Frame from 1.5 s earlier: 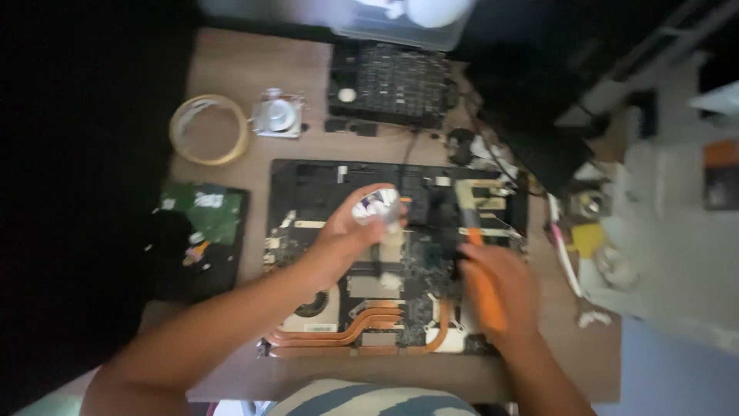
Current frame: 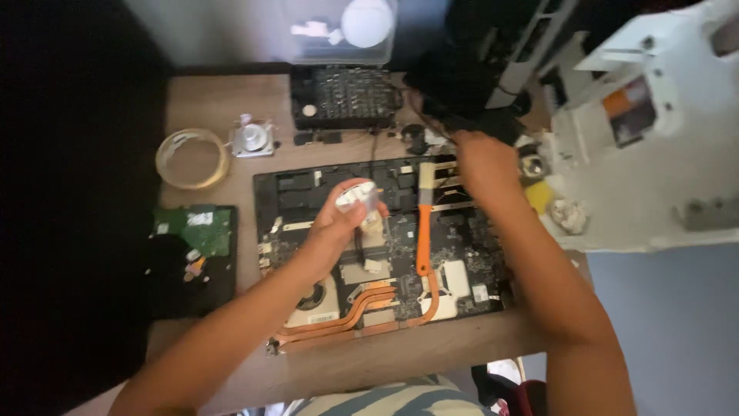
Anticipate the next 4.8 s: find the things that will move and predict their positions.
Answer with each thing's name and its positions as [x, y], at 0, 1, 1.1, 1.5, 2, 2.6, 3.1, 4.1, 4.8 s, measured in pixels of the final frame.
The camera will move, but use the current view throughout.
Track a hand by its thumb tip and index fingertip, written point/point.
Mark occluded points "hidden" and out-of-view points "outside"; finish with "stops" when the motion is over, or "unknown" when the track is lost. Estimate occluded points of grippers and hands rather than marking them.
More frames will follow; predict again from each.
reflector lamp bulb with wires: [361, 202] [81, 156] [65, 155] [121, 145] [202, 153] [303, 177] [359, 168] [351, 164] [349, 165]
small yellow sponge piece: [539, 196] [539, 196] [539, 196] [539, 196] [539, 196] [487, 176] [438, 156] [384, 193] [375, 204]
left hand: [360, 207]/[365, 181] [53, 162]/[90, 133] [28, 166]/[82, 133] [96, 154]/[102, 105] [189, 153]/[189, 126] [296, 166]/[302, 153] [350, 156]/[357, 153] [353, 170]/[346, 148] [350, 170]/[342, 150]
right hand: [460, 152]/[457, 140] [455, 155]/[452, 118] [483, 146]/[482, 107] [513, 179]/[527, 127] [559, 210]/[585, 171] [536, 196]/[544, 163] [450, 138]/[447, 132] [371, 182]/[377, 173] [372, 185]/[373, 172]

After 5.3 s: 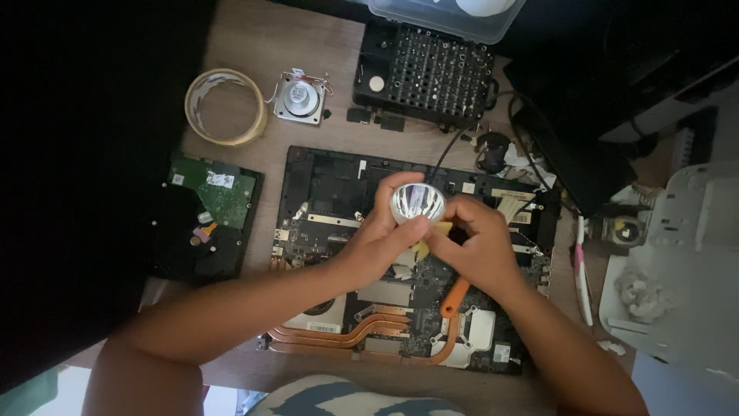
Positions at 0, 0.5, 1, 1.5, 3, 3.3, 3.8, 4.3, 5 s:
reflector lamp bulb with wires: [417, 206] [413, 200] [403, 189] [401, 195] [406, 195] [409, 198] [400, 197] [394, 191] [398, 185]
small yellow sponge piece: [434, 237] [428, 233] [421, 236] [430, 230] [426, 240] [427, 237] [429, 232] [431, 227] [442, 211]
left hand: [419, 222]/[416, 177] [415, 215]/[411, 172] [412, 211]/[396, 164] [425, 222]/[412, 172] [417, 217]/[407, 171] [426, 227]/[411, 174] [417, 224]/[406, 174] [411, 209]/[403, 176] [416, 207]/[399, 161]
right hand: [426, 228]/[438, 220] [423, 231]/[434, 230] [413, 238]/[420, 225] [421, 233]/[436, 226] [422, 232]/[437, 232] [417, 234]/[432, 231] [414, 245]/[424, 232] [440, 214]/[444, 205] [439, 216]/[444, 199]

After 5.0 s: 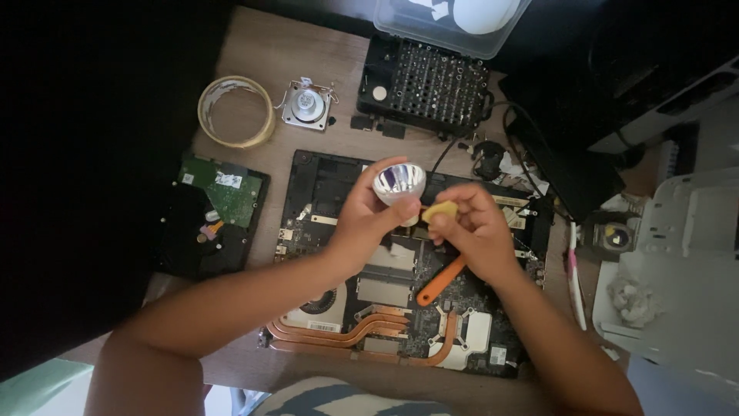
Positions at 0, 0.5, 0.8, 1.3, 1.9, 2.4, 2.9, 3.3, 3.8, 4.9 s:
reflector lamp bulb with wires: [400, 186] [394, 190] [396, 196] [399, 199] [400, 201] [398, 201] [401, 200] [409, 209] [402, 203] [405, 208]
small yellow sponge piece: [440, 213] [431, 218] [431, 220] [435, 223] [436, 223] [433, 223] [439, 217] [442, 210] [453, 224] [438, 230]
left hand: [416, 206]/[400, 164] [410, 199]/[396, 163] [414, 209]/[402, 171] [414, 213]/[400, 174] [419, 220]/[404, 176] [414, 213]/[399, 173] [418, 221]/[399, 179] [420, 228]/[402, 183] [415, 220]/[397, 181] [417, 225]/[404, 186]
right hand: [437, 217]/[443, 202] [428, 220]/[437, 205] [430, 221]/[443, 220] [433, 219]/[447, 221] [436, 216]/[449, 219] [429, 224]/[444, 223] [439, 214]/[447, 216] [446, 208]/[454, 212] [447, 217]/[449, 225] [429, 227]/[446, 225]

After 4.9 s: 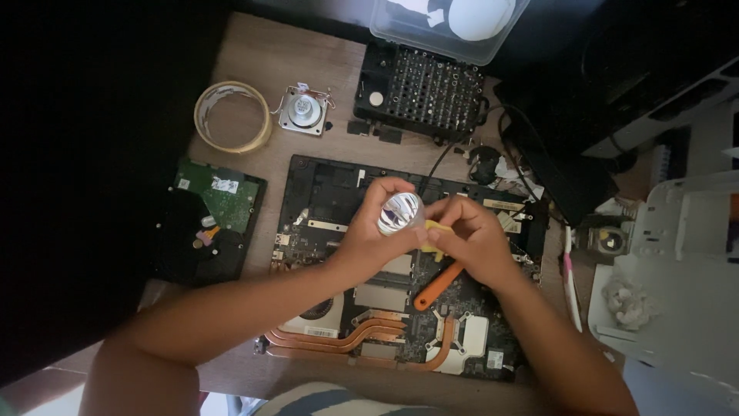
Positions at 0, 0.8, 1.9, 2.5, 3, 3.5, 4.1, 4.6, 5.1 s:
reflector lamp bulb with wires: [402, 214] [403, 214] [396, 209] [398, 201] [406, 201] [405, 203] [407, 205] [417, 199] [417, 200]
small yellow sponge piece: [434, 236] [438, 231] [430, 235] [424, 233] [425, 237] [433, 213] [417, 230] [428, 227] [423, 227]
left hand: [413, 231]/[400, 192] [419, 234]/[406, 192] [402, 221]/[390, 183] [404, 200]/[399, 176] [403, 200]/[410, 167] [375, 174]/[418, 177] [391, 190]/[413, 169] [403, 196]/[418, 176] [404, 198]/[418, 177]
right hand: [425, 233]/[442, 230] [427, 233]/[442, 232] [429, 235]/[436, 231] [427, 229]/[434, 229] [426, 231]/[432, 224] [441, 208]/[443, 203] [421, 232]/[424, 219] [430, 225]/[435, 212] [426, 229]/[435, 217]

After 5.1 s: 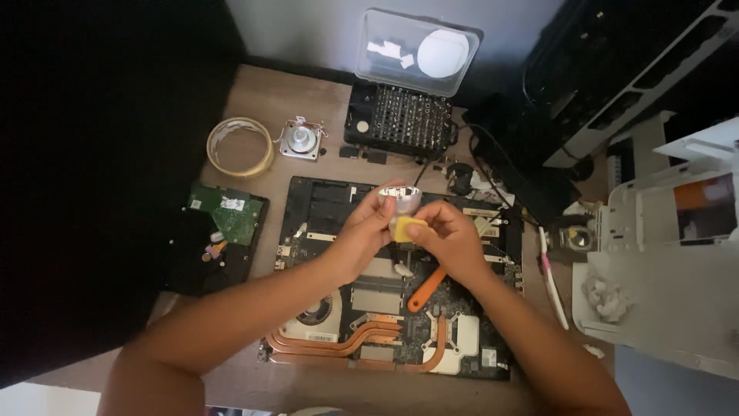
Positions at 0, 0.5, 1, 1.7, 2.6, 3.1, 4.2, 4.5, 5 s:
small yellow sponge piece: [408, 229] [414, 234] [420, 236] [413, 229] [414, 234] [416, 236] [424, 231] stops
left hand: [389, 199]/[401, 185] [389, 199]/[400, 185] [396, 205]/[399, 181] [393, 204]/[393, 180] [394, 204]/[398, 184] [396, 206]/[398, 184] [397, 217]/[391, 181] [399, 221]/[392, 180] [394, 213]/[391, 184]
right hand: [410, 229]/[418, 219] [407, 236]/[416, 228] [406, 234]/[417, 231] [403, 232]/[413, 223] [403, 234]/[412, 229] [401, 236]/[410, 233] [403, 235]/[410, 223] stops

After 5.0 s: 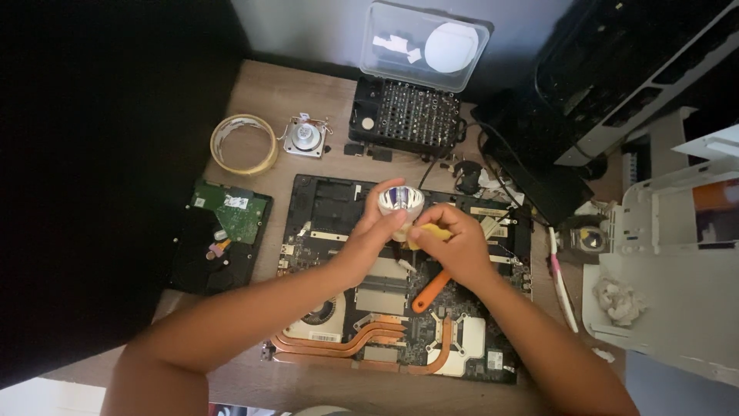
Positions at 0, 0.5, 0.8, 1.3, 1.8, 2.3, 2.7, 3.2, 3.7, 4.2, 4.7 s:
left hand: [400, 213]/[397, 182] [399, 212]/[398, 183] [399, 213]/[399, 185] [400, 209]/[399, 181] [394, 208]/[397, 182] [395, 205]/[399, 182] [396, 206]/[398, 182] [398, 208]/[395, 181] [407, 219]/[397, 185] [412, 228]/[399, 187] [402, 216]/[393, 183]

